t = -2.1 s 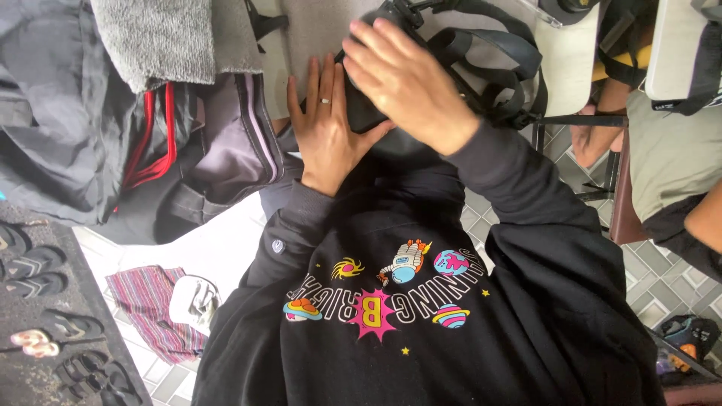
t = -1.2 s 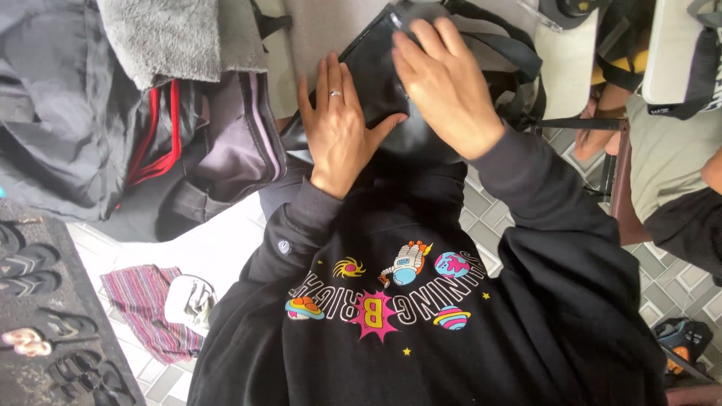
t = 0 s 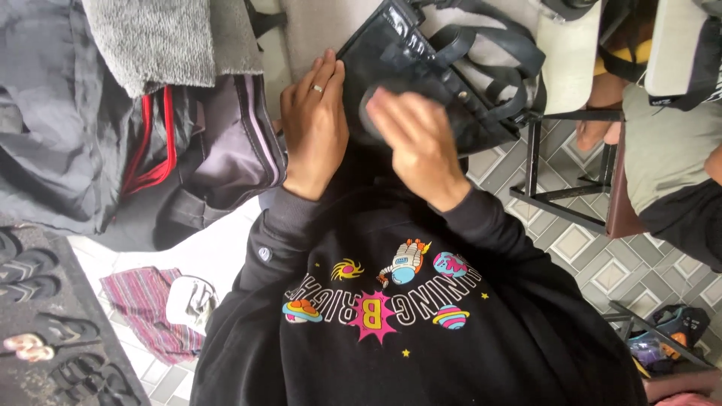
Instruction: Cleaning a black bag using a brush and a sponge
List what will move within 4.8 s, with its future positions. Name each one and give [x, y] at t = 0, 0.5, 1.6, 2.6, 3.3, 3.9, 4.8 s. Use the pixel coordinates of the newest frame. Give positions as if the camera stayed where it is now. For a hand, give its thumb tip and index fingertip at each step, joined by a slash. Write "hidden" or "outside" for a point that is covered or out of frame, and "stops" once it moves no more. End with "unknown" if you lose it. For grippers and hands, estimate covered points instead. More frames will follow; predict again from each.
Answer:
black leather bag with straps: [404, 88] [397, 90] [401, 96] [401, 105] [401, 102] [403, 95] [411, 93]
round dark gray sponge: [387, 108] [405, 22] [393, 27] [400, 47] [378, 53] [386, 121] [377, 97]
left hand: [335, 96]/[339, 64] [340, 92]/[328, 54] [326, 100]/[337, 48] [329, 92]/[317, 53] [325, 91]/[298, 46] [326, 92]/[324, 49] [328, 96]/[340, 54]
right hand: [388, 126]/[372, 102] [390, 47]/[378, 17] [375, 50]/[368, 20] [385, 64]/[381, 38] [374, 77]/[353, 52] [370, 142]/[363, 118] [362, 124]/[351, 95]

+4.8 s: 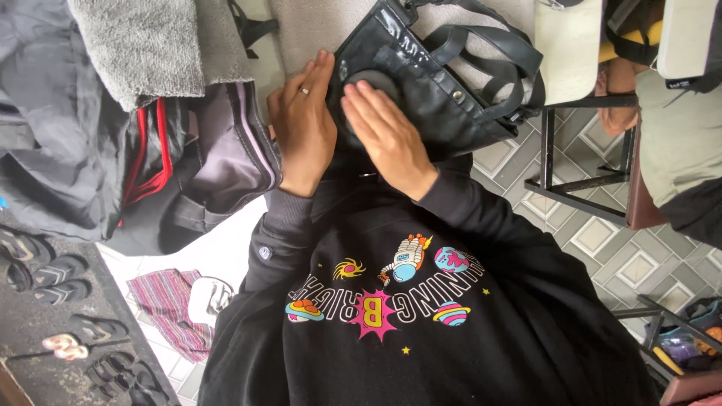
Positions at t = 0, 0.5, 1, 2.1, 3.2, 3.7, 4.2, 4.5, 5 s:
black leather bag with straps: [404, 90] [396, 93] [400, 93] [408, 96] [412, 107] [418, 134] [454, 174] [414, 124] [412, 107]
round dark gray sponge: [369, 97] [390, 58] [427, 105] [378, 125] [520, 151] [502, 165] [644, 104] [539, 91] [413, 76]
left hand: [321, 99]/[328, 56] [321, 100]/[340, 47] [322, 103]/[339, 50] [318, 98]/[345, 49] [322, 96]/[345, 49] [361, 100]/[354, 100] [315, 165]/[329, 129] [313, 80]/[339, 73] [299, 56]/[334, 48]
right hand: [356, 125]/[343, 96] [384, 78]/[370, 37] [419, 120]/[419, 89] [367, 149]/[353, 130] [530, 161]/[526, 150] [511, 172]/[523, 155] [672, 134]/outside unknown

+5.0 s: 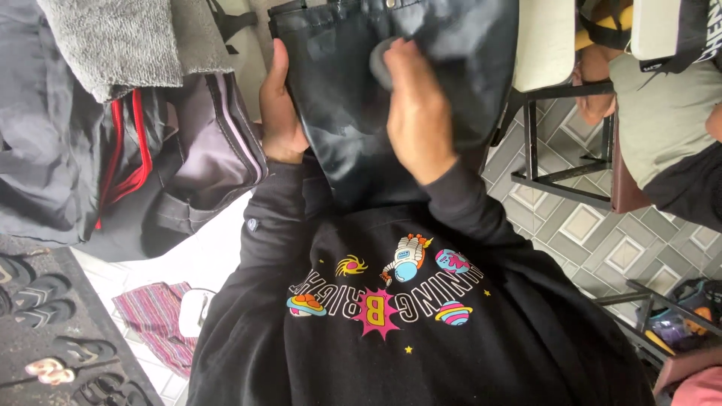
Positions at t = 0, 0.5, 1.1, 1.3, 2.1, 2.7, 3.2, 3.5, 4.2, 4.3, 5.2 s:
black leather bag with straps: [395, 96] [392, 89] [398, 81] [400, 87] [404, 96] [403, 93] [406, 94] [403, 93] stops
round dark gray sponge: [395, 63] [433, 47] [354, 92] [346, 101] [442, 39] [431, 26] [364, 15] [430, 3] [385, 32] [412, 22] [378, 74]
left hand: [278, 47]/[314, 37] [279, 43]/[323, 35] [275, 43]/[321, 35] [283, 42]/[312, 40] [367, 91]/[301, 34] [365, 96]/[301, 35] [364, 99]/[304, 31] [360, 98]/[304, 29] [360, 99]/[305, 32] [361, 98]/[304, 31] [355, 100]/[304, 31]
right hand: [400, 89]/[390, 55] [424, 71]/[412, 36] [357, 116]/[338, 90] [349, 118]/[329, 101] [435, 56]/[425, 26] [419, 39]/[410, 14] [362, 33]/[347, 3] [420, 24]/outside [388, 47]/[370, 28] [398, 36]/[389, 21] [388, 88]/[360, 75]

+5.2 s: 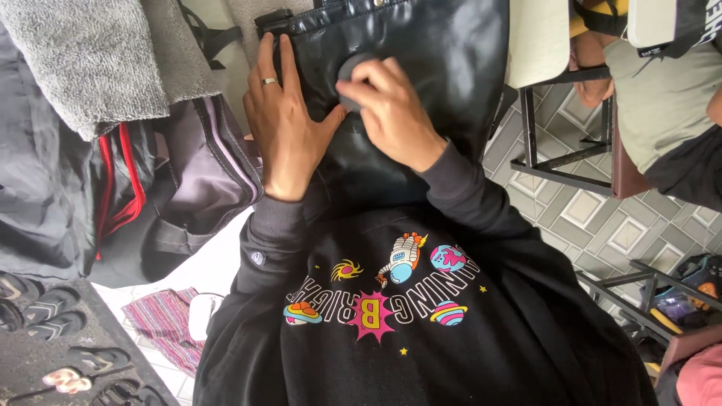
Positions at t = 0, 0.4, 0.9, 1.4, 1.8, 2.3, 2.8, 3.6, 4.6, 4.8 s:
black leather bag with straps: [389, 101] [389, 100] [393, 93] [397, 90] [389, 89] [391, 93] [392, 100] [394, 99] [395, 85] [396, 85]
round dark gray sponge: [362, 80] [386, 27] [328, 81] [314, 99] [426, 72] [421, 97] [391, 101] [442, 54] [325, 95] [335, 143]
left hand: [342, 105]/[283, 40] [323, 79]/[282, 39] [273, 68]/[244, 26] [273, 77]/[254, 23] [276, 81]/[263, 26] [274, 87]/[267, 34] [277, 87]/[269, 35] [278, 92]/[271, 37] [339, 178]/[313, 138] [338, 185]/[321, 136]
right hand: [374, 94]/[343, 83] [395, 56]/[369, 13] [330, 113]/[309, 97] [315, 129]/[301, 119] [413, 100]/[394, 81] [412, 119]/[399, 101] [387, 117]/[375, 98] [428, 76]/[415, 56] [332, 121]/[304, 105] [346, 161]/[321, 158]

